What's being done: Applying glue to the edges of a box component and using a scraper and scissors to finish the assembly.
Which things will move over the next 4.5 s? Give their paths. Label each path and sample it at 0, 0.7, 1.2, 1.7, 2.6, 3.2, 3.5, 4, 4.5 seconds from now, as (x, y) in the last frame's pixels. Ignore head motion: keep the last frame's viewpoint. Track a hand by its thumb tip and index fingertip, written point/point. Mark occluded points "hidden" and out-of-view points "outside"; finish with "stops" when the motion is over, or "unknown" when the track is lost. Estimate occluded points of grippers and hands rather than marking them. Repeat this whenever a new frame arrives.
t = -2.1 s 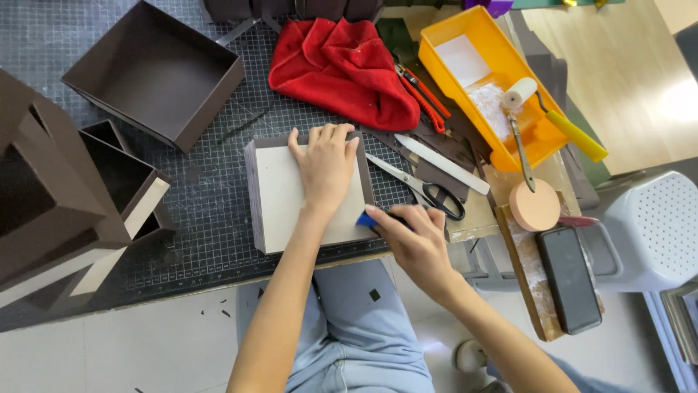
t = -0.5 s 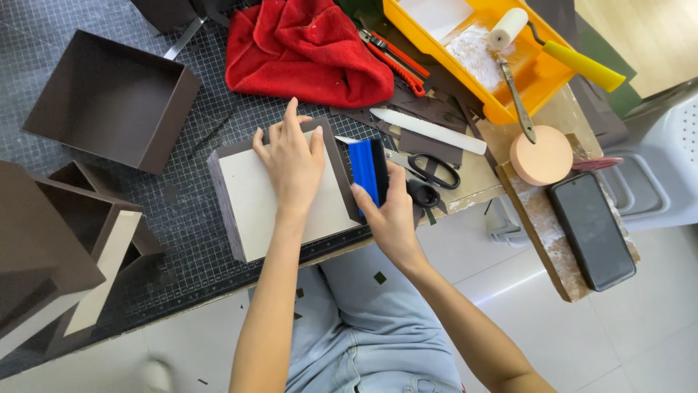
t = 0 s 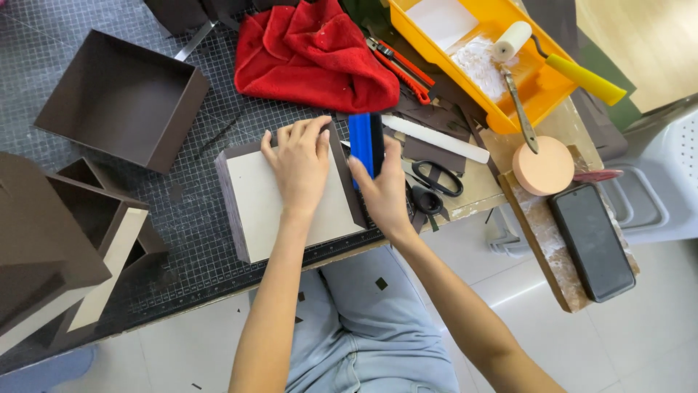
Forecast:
blue scraper: (365, 144) (380, 87) (340, 95) (327, 126) (391, 196) (393, 198) (393, 196) (379, 176) (341, 87)
left hand: (327, 132)/(330, 122) (323, 132)/(321, 115) (318, 138)/(286, 97) (319, 138)/(290, 97) (315, 137)/(301, 104) (316, 136)/(303, 103) (316, 136)/(303, 104) (317, 135)/(315, 107) (316, 138)/(330, 119)
right hand: (354, 158)/(375, 138) (379, 92)/(380, 84) (352, 104)/(333, 89) (351, 155)/(333, 122) (377, 207)/(392, 189) (380, 206)/(406, 181) (379, 206)/(408, 180) (367, 190)/(392, 156) (337, 101)/(354, 66)

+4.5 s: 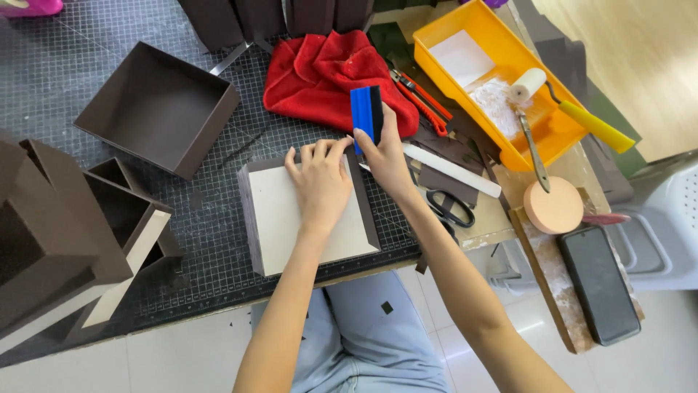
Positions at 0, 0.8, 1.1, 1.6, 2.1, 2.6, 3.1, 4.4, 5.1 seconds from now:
blue scraper: (366, 116) (342, 105) (335, 106) (346, 147) (365, 128) (402, 140) (370, 222) (372, 219) (377, 250)
left hand: (338, 160)/(353, 144) (336, 158)/(350, 147) (337, 157)/(344, 149) (335, 163)/(319, 120) (332, 159)/(316, 119) (350, 167)/(342, 133) (294, 195)/(258, 167) (360, 155)/(345, 162) (354, 148)/(341, 157)
right hand: (362, 128)/(380, 98) (342, 124)/(343, 84) (337, 123)/(336, 84) (373, 155)/(349, 144) (376, 148)/(367, 125) (407, 158)/(405, 134) (375, 223)/(371, 215) (377, 233)/(374, 201) (380, 260)/(371, 247)

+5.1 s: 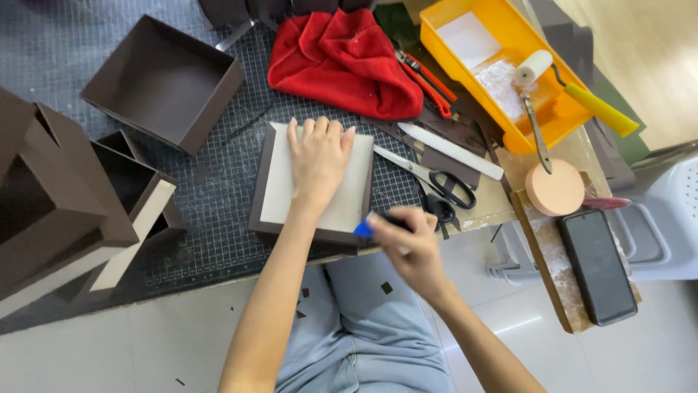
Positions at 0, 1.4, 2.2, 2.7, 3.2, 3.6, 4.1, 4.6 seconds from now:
brown box with white base: (312, 187) (305, 203) stops
blue scraper: (376, 226) (334, 130) (344, 166) (349, 217) (361, 225) (322, 123) (394, 192) (385, 188)
left hand: (355, 127)/(342, 137) (333, 165)/(309, 120) (328, 139)/(288, 112) (340, 148)/(291, 113) (322, 144)/(290, 111) (309, 145)/(288, 111) (313, 146)/(296, 113) (314, 149)/(299, 116)
right hand: (378, 237)/(370, 222) (345, 140)/(334, 113) (364, 173)/(351, 151) (371, 222)/(358, 201) (379, 229)/(365, 211) (338, 123)/(325, 114) (381, 196)/(394, 180) (370, 200)/(386, 173)

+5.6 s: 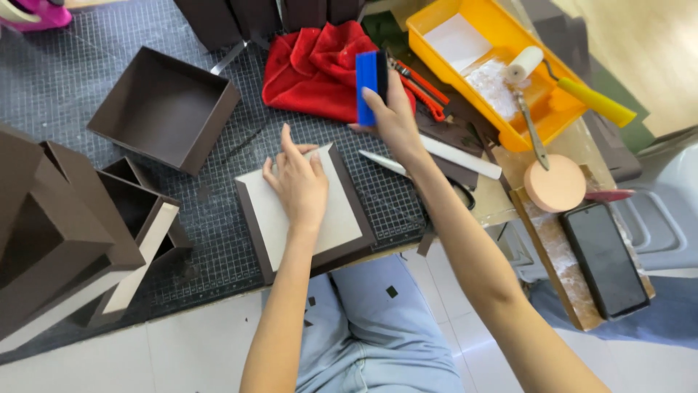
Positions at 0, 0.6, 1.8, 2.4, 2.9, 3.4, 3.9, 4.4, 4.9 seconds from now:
brown box with white base: (304, 212) (305, 213) (297, 211) (295, 215) (304, 175) (323, 193) (289, 165) (307, 192) (314, 192)
blue scraper: (372, 85) (326, 144) (362, 237) (362, 125) (368, 128) stops
wooden glue brush: (532, 131) (532, 131) (532, 131) (532, 131) (532, 131) (532, 131) (545, 104) (529, 83) (551, 67)
left hand: (315, 157)/(287, 125) (315, 161)/(288, 128) (316, 160)/(320, 143) (247, 173)/(238, 135) (188, 228)/(204, 185) (276, 248)/(266, 227) (369, 182)/(347, 153) (288, 257)/(312, 245) (339, 267)/(312, 225)
right hand: (364, 89)/(369, 70) (356, 148)/(321, 138) (372, 237)/(354, 215) (370, 138)/(378, 108) (380, 203)/(381, 182) (437, 196)/(429, 185) (560, 123)/(550, 111) (507, 81)/(507, 93) (527, 68)/(524, 80)

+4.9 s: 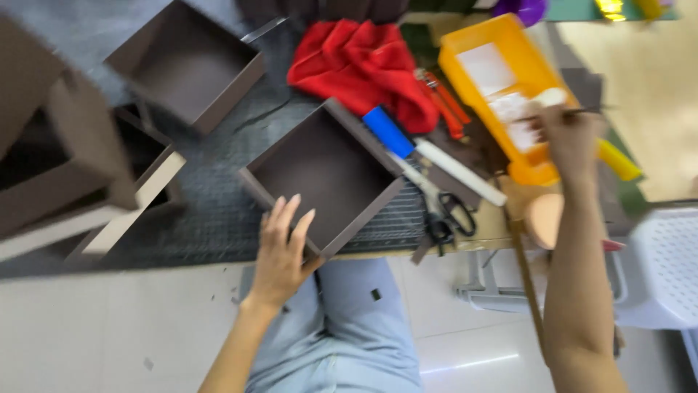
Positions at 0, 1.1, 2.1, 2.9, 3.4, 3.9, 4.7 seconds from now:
wooden glue brush: (567, 112) (410, 227) (389, 255) (348, 302) (381, 261) (427, 228) (459, 201)
left hand: (330, 257)/(312, 210) (327, 256)/(306, 224) (324, 263)/(298, 220) (323, 264)/(299, 222) (321, 263)/(300, 223) (323, 262)/(300, 227) (327, 260)/(303, 233)
right hand: (546, 109)/(539, 119) (390, 211)/(393, 214) (358, 248)/(357, 255) (320, 276)/(322, 282) (353, 251)/(356, 258) (397, 208)/(392, 216) (429, 185)/(422, 192)

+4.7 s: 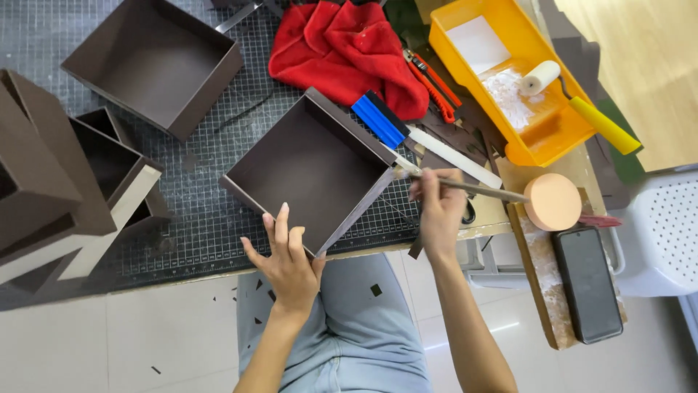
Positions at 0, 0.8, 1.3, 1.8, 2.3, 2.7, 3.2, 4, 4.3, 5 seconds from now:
brown box with white base: (309, 172) (309, 173) (309, 174) (309, 173) (309, 171) (308, 172) (312, 169) (287, 161) (282, 163) (287, 161)
wooden glue brush: (462, 186) (461, 187) (467, 186) (470, 181) (467, 180) (454, 184) (424, 237) (549, 142) stops
white bone folder: (455, 157) (455, 157) (455, 157) (455, 157) (455, 157) (455, 157) (455, 157) (451, 148) (449, 145) (368, 249)
left hand: (329, 255)/(303, 230) (323, 255)/(300, 230) (322, 254)/(299, 229) (322, 253)/(299, 228) (324, 253)/(299, 227) (331, 253)/(301, 222) (331, 245)/(301, 218) (338, 192)/(352, 153) (342, 182)/(359, 133) (345, 130)/(368, 129)
right hand: (430, 170)/(423, 178) (425, 169)/(421, 176) (434, 170)/(435, 173) (436, 165)/(434, 173) (431, 162)/(429, 174) (411, 169)/(409, 176) (384, 219)/(383, 227) (431, 151)/(436, 132) (439, 150)/(453, 134) (354, 239)/(314, 215)

